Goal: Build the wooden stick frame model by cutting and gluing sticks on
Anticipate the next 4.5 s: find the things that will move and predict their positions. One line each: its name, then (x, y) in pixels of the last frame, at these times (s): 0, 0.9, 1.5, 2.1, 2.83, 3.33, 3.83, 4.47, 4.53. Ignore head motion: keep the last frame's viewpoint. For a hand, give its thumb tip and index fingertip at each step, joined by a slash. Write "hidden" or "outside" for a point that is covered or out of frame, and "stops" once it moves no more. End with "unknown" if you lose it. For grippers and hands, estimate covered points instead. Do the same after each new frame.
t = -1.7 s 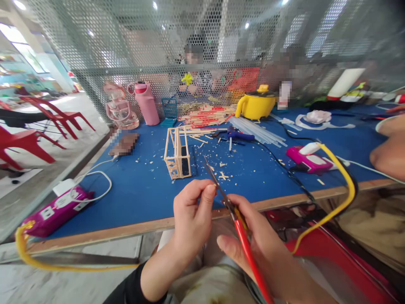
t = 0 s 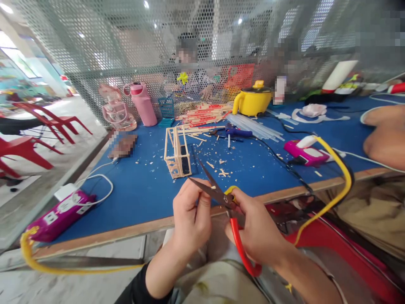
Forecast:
red and yellow scissors: (230, 209) (230, 203) (241, 152) (220, 131) (211, 152) (211, 151) (212, 154) stops
short wooden stick piece: (213, 187) (212, 182) (216, 169) (212, 165) (197, 147) (199, 148) (198, 148) (202, 149) (202, 149)
left hand: (208, 190)/(216, 196) (208, 183)/(213, 186) (211, 176)/(216, 172) (213, 165)/(215, 169) (200, 148)/(200, 149) (197, 152)/(203, 151) (196, 150)/(201, 151) (199, 153)/(205, 155) (199, 153)/(205, 155)
right hand: (232, 222)/(232, 213) (232, 215)/(227, 203) (217, 167)/(223, 168) (211, 143)/(217, 142) (208, 173)/(214, 161) (205, 171)/(213, 164) (206, 172)/(218, 165) (210, 167)/(215, 161) (215, 167)/(216, 162)

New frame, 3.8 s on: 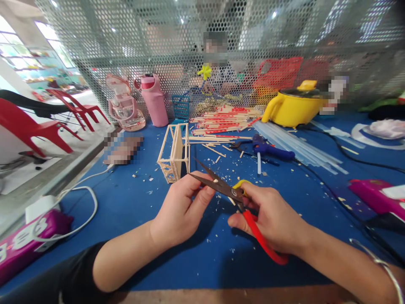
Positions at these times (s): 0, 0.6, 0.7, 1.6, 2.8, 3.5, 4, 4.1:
red and yellow scissors: (240, 203) (242, 201) (242, 202) hidden (269, 237) stops
wooden stick frame model: (175, 153) (175, 153) (175, 153) (175, 153) (175, 153) (192, 167) (185, 174) (185, 174)
short wooden stick piece: (216, 181) (222, 185) (223, 185) (232, 210) (187, 203) (192, 153) (176, 156) (175, 156)
left hand: (213, 185)/(220, 186) (218, 192)/(227, 197) (217, 191)/(226, 197) (231, 214)/(230, 224) (181, 198)/(185, 208) (193, 165)/(197, 160) (188, 169)/(192, 164) (187, 169)/(191, 163)
right hand: (223, 219)/(243, 208) (230, 210)/(240, 201) (237, 208)/(240, 201) unknown

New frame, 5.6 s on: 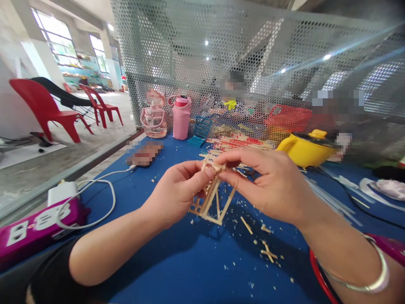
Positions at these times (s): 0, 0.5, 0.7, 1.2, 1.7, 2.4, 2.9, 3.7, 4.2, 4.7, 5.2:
wooden stick frame model: (214, 193) (215, 194) (214, 193) (217, 193) (214, 192) (212, 191) (213, 191) (210, 190) (209, 192) (214, 189) (215, 182)
short wooden stick piece: (216, 167) (218, 170) (218, 168) (219, 171) (212, 170) (212, 170) (214, 172) (213, 165) (209, 168) (239, 163) (280, 289)
left hand: (218, 167)/(217, 179) (224, 172)/(219, 183) (222, 170)/(220, 182) (225, 182)/(225, 182) (221, 176)/(223, 178) (219, 176)/(217, 181) (218, 178)/(218, 181) (214, 169)/(214, 179) (214, 173)/(217, 178) (219, 182)/(224, 173) (215, 201)/(213, 191)
right hand: (221, 171)/(215, 165) (221, 172)/(225, 159) (219, 170)/(223, 161) (221, 171)/(226, 159) (223, 171)/(218, 174) (221, 164)/(217, 173) (224, 167)/(218, 176) (223, 172)/(216, 165) (219, 170)/(215, 176) (242, 164)/(240, 168) (288, 294)/(284, 297)

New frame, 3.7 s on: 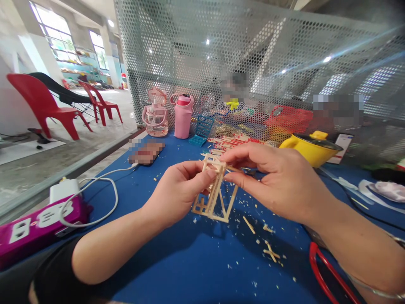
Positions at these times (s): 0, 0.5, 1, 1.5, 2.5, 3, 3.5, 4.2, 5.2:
red and yellow scissors: (323, 263) (323, 263) (323, 263) (323, 263) (342, 268) outside hidden hidden outside
wooden stick frame model: (216, 190) (215, 191) (220, 188) (219, 181) (213, 183) stops
short wooden stick piece: (220, 165) (215, 168) (246, 163) (285, 288) outside (255, 279) outside outside outside
left hand: (220, 169)/(219, 179) (220, 173)/(223, 178) (226, 182)/(230, 173) (219, 201)/(216, 190) outside (264, 285)/(259, 290) outside outside outside
right hand: (229, 172)/(223, 164) (226, 170)/(222, 176) (250, 164)/(247, 168) (293, 293)/(289, 297) (330, 272)/(334, 243) outside outside unknown

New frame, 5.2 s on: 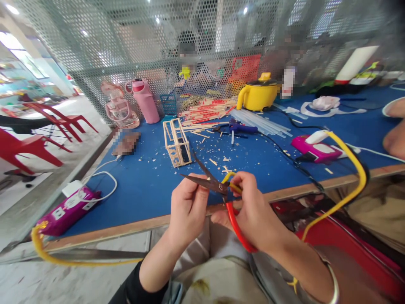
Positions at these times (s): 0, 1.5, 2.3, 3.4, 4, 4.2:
red and yellow scissors: (225, 194) (256, 158) (236, 146) stops
wooden stick frame model: (177, 143) (177, 143) (177, 143) (177, 142) (187, 143) (185, 145)
short wooden stick piece: (208, 179) (195, 178) (193, 171) (188, 149) (189, 139) (187, 141)
left hand: (206, 186)/(214, 186) (194, 175)/(200, 188) (196, 169)/(196, 184) (182, 155)/(180, 152) (193, 143)/(194, 141) (194, 146)/(197, 143)
right hand: (211, 210)/(228, 180) (250, 163)/(267, 166) (198, 174)/(196, 180) (191, 147)/(191, 148) (196, 138)/(192, 137) (195, 139)/(192, 142)

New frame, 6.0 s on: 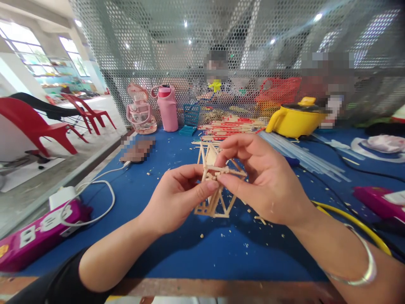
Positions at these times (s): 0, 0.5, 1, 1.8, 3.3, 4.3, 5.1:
wooden stick frame model: (216, 182) (212, 179) (213, 178) (216, 177) (221, 169) (216, 157) (225, 141)
short wooden stick piece: (218, 170) (209, 168) (211, 173) (211, 165) (221, 142) (228, 142) (241, 144)
left hand: (220, 182)/(221, 179) (214, 175)/(218, 169) (219, 184)/(220, 173) (218, 170)/(224, 168) (217, 146)/(227, 147) (229, 140)/(235, 148) (243, 139)/(237, 147)
right hand: (222, 173)/(222, 150) (222, 170)/(214, 170) (226, 172)/(217, 172) (223, 165)/(219, 168) (232, 142)/(230, 146) (240, 140)/(237, 144) (246, 145)/(244, 146)

